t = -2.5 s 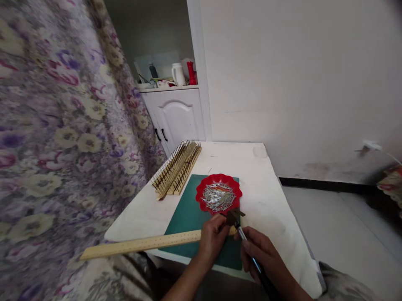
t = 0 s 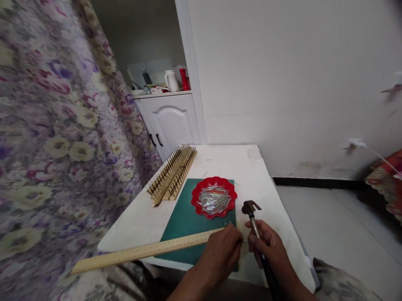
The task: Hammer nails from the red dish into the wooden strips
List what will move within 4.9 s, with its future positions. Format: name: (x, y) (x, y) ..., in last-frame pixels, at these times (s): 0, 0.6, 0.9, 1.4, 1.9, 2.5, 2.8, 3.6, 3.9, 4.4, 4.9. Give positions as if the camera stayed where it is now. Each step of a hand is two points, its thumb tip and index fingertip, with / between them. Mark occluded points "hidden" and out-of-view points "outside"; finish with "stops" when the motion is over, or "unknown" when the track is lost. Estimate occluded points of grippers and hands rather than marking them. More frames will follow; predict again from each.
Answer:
claw hammer with black handle: (257, 235) (258, 237) (261, 236) (259, 236) (245, 252) (244, 254) (252, 241) (254, 237) (254, 239) (252, 239) (247, 239)
silver nail: hidden (244, 242) (224, 230) (226, 229) (225, 231) (226, 230) (226, 229) (226, 229) (226, 229) hidden hidden
silver nail: hidden hidden hidden hidden hidden hidden hidden hidden (215, 199) (221, 226) (222, 226)
left hand: (238, 244)/(243, 249) (242, 240)/(239, 240) (224, 230)/(224, 234) (226, 231)/(227, 235) (225, 232)/(227, 237) (224, 233)/(228, 238) (222, 229)/(223, 233) (217, 203)/(218, 204) (216, 203)/(217, 204) (221, 227)/(221, 230) (222, 229)/(223, 231)
right hand: (249, 233)/(249, 227) (248, 236)/(248, 229) (251, 233)/(250, 227) (250, 233)/(249, 229) (245, 249)/(240, 248) (242, 253)/(237, 251) (250, 239)/(245, 238) (251, 234)/(246, 234) (251, 235)/(245, 236) (249, 235)/(245, 236) (244, 237)/(238, 237)

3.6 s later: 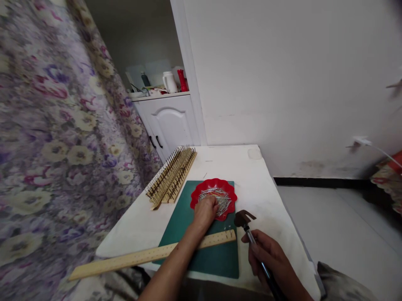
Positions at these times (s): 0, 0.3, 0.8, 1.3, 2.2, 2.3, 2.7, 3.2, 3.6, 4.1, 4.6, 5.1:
claw hammer with black handle: (254, 243) (253, 245) (252, 245) (246, 246) (235, 251) (236, 252) (258, 241) (258, 239) stops
long perforated wooden strip: (158, 253) (158, 253) (158, 253) (158, 253) (158, 253) (158, 253) (158, 255) (166, 251) stops
silver nail: hidden (214, 202) (220, 230) (222, 231) (220, 232) (220, 232) (222, 234) hidden hidden hidden hidden hidden
silver nail: hidden hidden hidden hidden hidden hidden hidden hidden hidden hidden (219, 200) (244, 240)
left hand: (216, 206)/(217, 207) (215, 206)/(216, 208) (220, 232)/(220, 234) (221, 233)/(222, 235) (220, 235)/(221, 238) (220, 235)/(221, 237) (214, 246)/(216, 238) (220, 240)/(222, 234) (222, 205)/(223, 206) (220, 205)/(221, 207) (219, 201)/(219, 205) (240, 223)/(240, 227)
right hand: (250, 241)/(245, 240) (250, 242)/(245, 242) (248, 242)/(244, 242) (242, 244)/(237, 243) (231, 250)/(228, 249) (232, 250)/(229, 249) (254, 234)/(248, 233) (255, 236)/(250, 235) (255, 235)/(250, 235) (254, 236)/(249, 236) (253, 236)/(249, 235) (247, 239)/(248, 230)

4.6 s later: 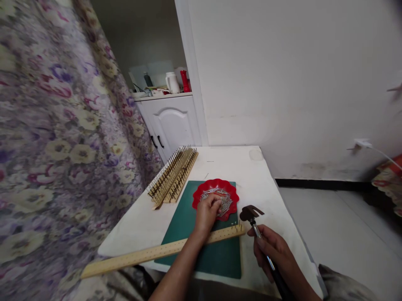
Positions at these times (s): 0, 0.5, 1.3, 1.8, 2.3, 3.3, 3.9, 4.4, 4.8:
claw hammer with black handle: (261, 238) (262, 237) (268, 240) (264, 242) (256, 247) (248, 254) (259, 241) (259, 242) (263, 239)
silver nail: (221, 200) (248, 240) (224, 227) (232, 229) (233, 228) hidden hidden hidden hidden
left hand: (221, 201)/(221, 205) (244, 223)/(243, 227) (225, 229)/(224, 230) (232, 229)/(233, 233) (233, 229)/(235, 234) (230, 232)/(233, 239) (219, 209)/(222, 210) (220, 199)/(220, 202) (229, 225)/(231, 228)
right hand: (257, 235)/(252, 235) (251, 239)/(251, 230) (258, 235)/(257, 230) (255, 238)/(254, 234) (255, 243)/(249, 243) (245, 251)/(241, 251) (257, 238)/(251, 239) (256, 240)/(250, 239) (255, 235)/(253, 231)

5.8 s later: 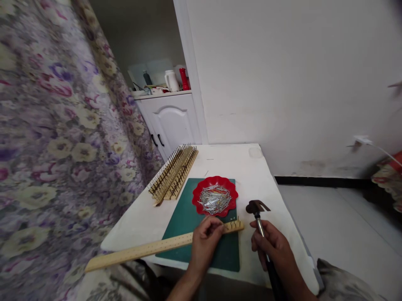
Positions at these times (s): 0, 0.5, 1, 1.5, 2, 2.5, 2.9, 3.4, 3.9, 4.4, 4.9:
claw hammer with black handle: (262, 234) (260, 236) (242, 243) (239, 241) (238, 243) (256, 234) (258, 232) (260, 230) (259, 230) (261, 231) (264, 232)
silver nail: hidden hidden hidden hidden hidden hidden hidden hidden hidden (245, 230) (249, 239)
left hand: (225, 227)/(225, 230) (224, 224)/(226, 228) (224, 226)/(227, 231) (224, 227)/(224, 234) (224, 227)/(224, 234) (217, 236)/(219, 231) (215, 233)/(219, 230) (222, 199)/(225, 199) (220, 196)/(222, 199) (238, 233)/(239, 239) (249, 241)/(245, 239)
right hand: (253, 231)/(252, 227) (250, 234)/(250, 230) (239, 239)/(235, 238) (234, 239)/(231, 239) (233, 240)/(231, 240) (253, 230)/(248, 228) (255, 228)/(250, 226) (256, 227)/(252, 225) (254, 228)/(251, 226) (252, 229)/(252, 223) (255, 230)/(254, 223)

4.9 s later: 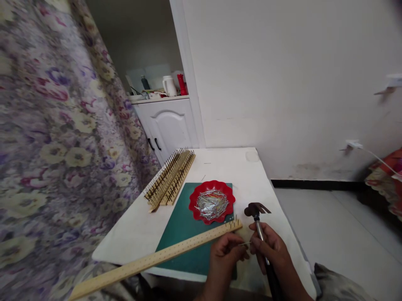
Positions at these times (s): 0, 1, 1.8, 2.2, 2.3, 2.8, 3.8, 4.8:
claw hammer with black handle: (261, 237) (257, 240) (247, 248) (240, 249) (241, 249) (239, 248) (252, 239) (256, 239)
silver nail: (246, 245) (225, 227) (226, 227) hidden hidden hidden hidden hidden
left hand: (246, 247)/(242, 246) (223, 228)/(226, 231) (226, 229)/(229, 231) (224, 230)/(228, 234) (224, 230)/(228, 234) (223, 230)/(228, 233) (218, 210)/(218, 211) (238, 252)/(242, 256)
right hand: (252, 236)/(251, 229) (248, 238)/(248, 233) (246, 244)/(241, 246) (238, 248)/(233, 247) (239, 248)/(234, 247) (237, 247)/(234, 247) (249, 236)/(245, 236) (247, 237)/(247, 232)

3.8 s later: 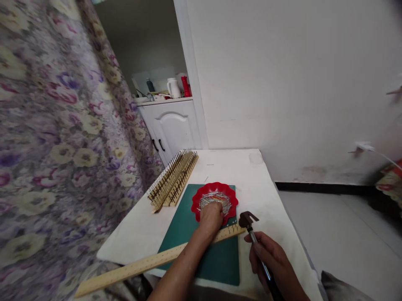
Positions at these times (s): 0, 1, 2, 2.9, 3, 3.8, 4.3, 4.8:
claw hammer with black handle: (256, 244) (259, 245) (259, 246) (249, 250) (242, 250) (234, 249) (245, 240) (257, 231)
silver nail: hidden (246, 252) (221, 229) (224, 230) (224, 230) (224, 231) (223, 231) hidden
left hand: (220, 213)/(221, 214) (241, 257)/(245, 262) (220, 229)/(221, 234) (221, 230)/(225, 232) (221, 230)/(225, 232) (220, 232)/(224, 236) (221, 232)/(225, 233) (219, 231)/(224, 230)
right hand: (252, 241)/(248, 241) (250, 243)/(250, 237) (251, 244)/(251, 238) (246, 245)/(241, 244) (239, 246)/(235, 245) (229, 244)/(226, 245) (239, 229)/(234, 229) (254, 220)/(247, 220)

